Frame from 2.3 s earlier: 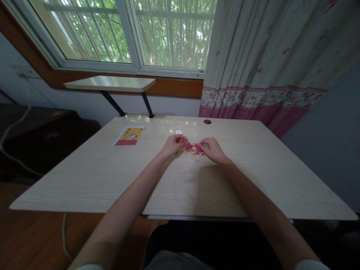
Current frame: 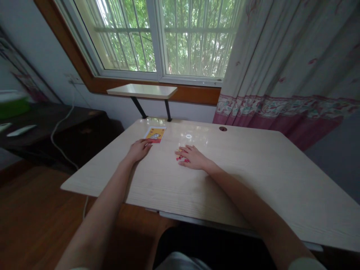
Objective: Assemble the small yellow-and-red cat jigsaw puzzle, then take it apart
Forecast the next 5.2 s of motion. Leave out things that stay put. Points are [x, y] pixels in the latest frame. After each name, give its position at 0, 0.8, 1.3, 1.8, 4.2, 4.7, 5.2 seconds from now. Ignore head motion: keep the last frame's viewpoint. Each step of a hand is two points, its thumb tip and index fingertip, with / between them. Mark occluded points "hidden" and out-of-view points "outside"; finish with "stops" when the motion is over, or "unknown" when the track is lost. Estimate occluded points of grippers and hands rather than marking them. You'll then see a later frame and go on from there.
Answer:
pile of yellow-and-red jigsaw pieces: [183, 156] [153, 155] [158, 156] stops
right hand: [179, 163]/[176, 153] [146, 161]/[147, 154] [168, 141]/[163, 146] [216, 151]/[212, 155] unknown

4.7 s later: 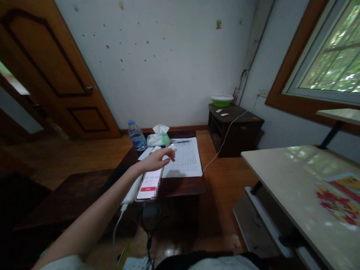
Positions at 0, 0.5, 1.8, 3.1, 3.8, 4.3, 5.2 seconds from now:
left hand: [167, 160]/[173, 159] outside unknown

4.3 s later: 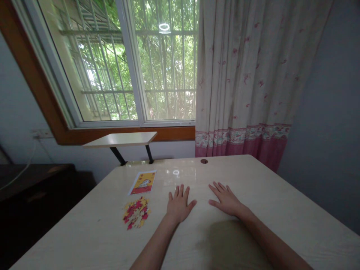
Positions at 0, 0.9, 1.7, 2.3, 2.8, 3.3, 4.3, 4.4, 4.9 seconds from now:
pile of yellow-and-red jigsaw pieces: [136, 213] [136, 213] [136, 213] [136, 213] [136, 213] [134, 214] [154, 216] [160, 214] [190, 209]

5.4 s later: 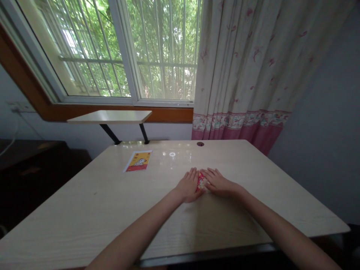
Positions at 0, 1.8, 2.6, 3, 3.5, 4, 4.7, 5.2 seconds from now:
yellow-and-red cat picture card: [138, 160] [140, 161] [182, 158] [184, 157] [186, 160] stops
pile of yellow-and-red jigsaw pieces: [202, 181] [206, 182] [204, 183] [207, 184] [208, 185] [211, 183] stops
left hand: [205, 189]/[199, 172] [131, 174]/[132, 173] [178, 174]/[178, 170] [182, 172]/[182, 168] [183, 174]/[182, 171] [183, 176]/[182, 171] [180, 174]/[179, 172] [181, 176]/[179, 173]
right hand: [204, 184]/[200, 172] [211, 174]/[208, 171] [197, 192]/[191, 181] [202, 193]/[196, 182] [203, 193]/[197, 180] [212, 176]/[206, 170] [220, 177]/[217, 174] [220, 177]/[217, 174]

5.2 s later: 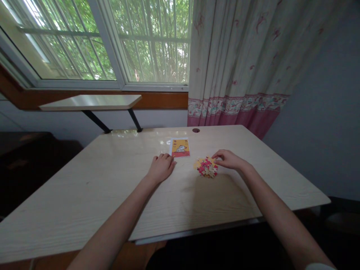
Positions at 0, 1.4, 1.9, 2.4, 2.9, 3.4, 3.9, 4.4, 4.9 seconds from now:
pile of yellow-and-red jigsaw pieces: [206, 167] [203, 167] [197, 171] stops
left hand: [175, 162]/[174, 160] [178, 164]/[177, 161] [180, 164]/[179, 160] [187, 170]/[191, 164] [185, 169]/[187, 165] [185, 166]/[185, 167] [189, 160]/[191, 162] [191, 158]/[191, 160] [191, 159]/[192, 157]
right hand: [215, 161]/[212, 159] [200, 176]/[195, 159] [194, 178]/[188, 165] [205, 161]/[200, 160] [204, 163]/[200, 162] [202, 163]/[198, 161] [196, 164]/[194, 160] [194, 162]/[194, 158] [196, 160]/[195, 155]

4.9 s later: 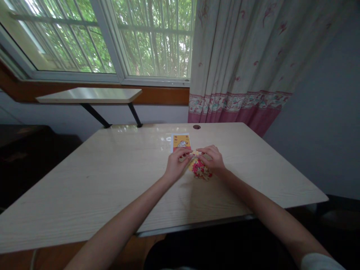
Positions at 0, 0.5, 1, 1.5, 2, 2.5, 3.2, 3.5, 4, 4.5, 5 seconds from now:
yellow jigsaw piece with red spot: [195, 153] [194, 155] [195, 155] [195, 152] [195, 152] [196, 152] [193, 157] [194, 158] [204, 147] [205, 138] [202, 137]
left hand: [192, 156]/[193, 153] [194, 157]/[192, 160] [193, 155]/[191, 158] [193, 157]/[193, 150] [193, 157]/[194, 151] [193, 157]/[194, 150] [191, 158]/[190, 160] [193, 156]/[191, 157] [188, 156]/[188, 157] [177, 156]/[177, 153] [178, 157]/[178, 154]
right hand: [198, 156]/[196, 151] [197, 158]/[192, 153] [196, 157]/[196, 153] [198, 156]/[197, 151] [197, 156]/[197, 152] [198, 156]/[198, 152] [197, 159]/[193, 156] [194, 163]/[193, 156] [205, 153]/[204, 146] [206, 140]/[206, 137] [203, 138]/[203, 137]

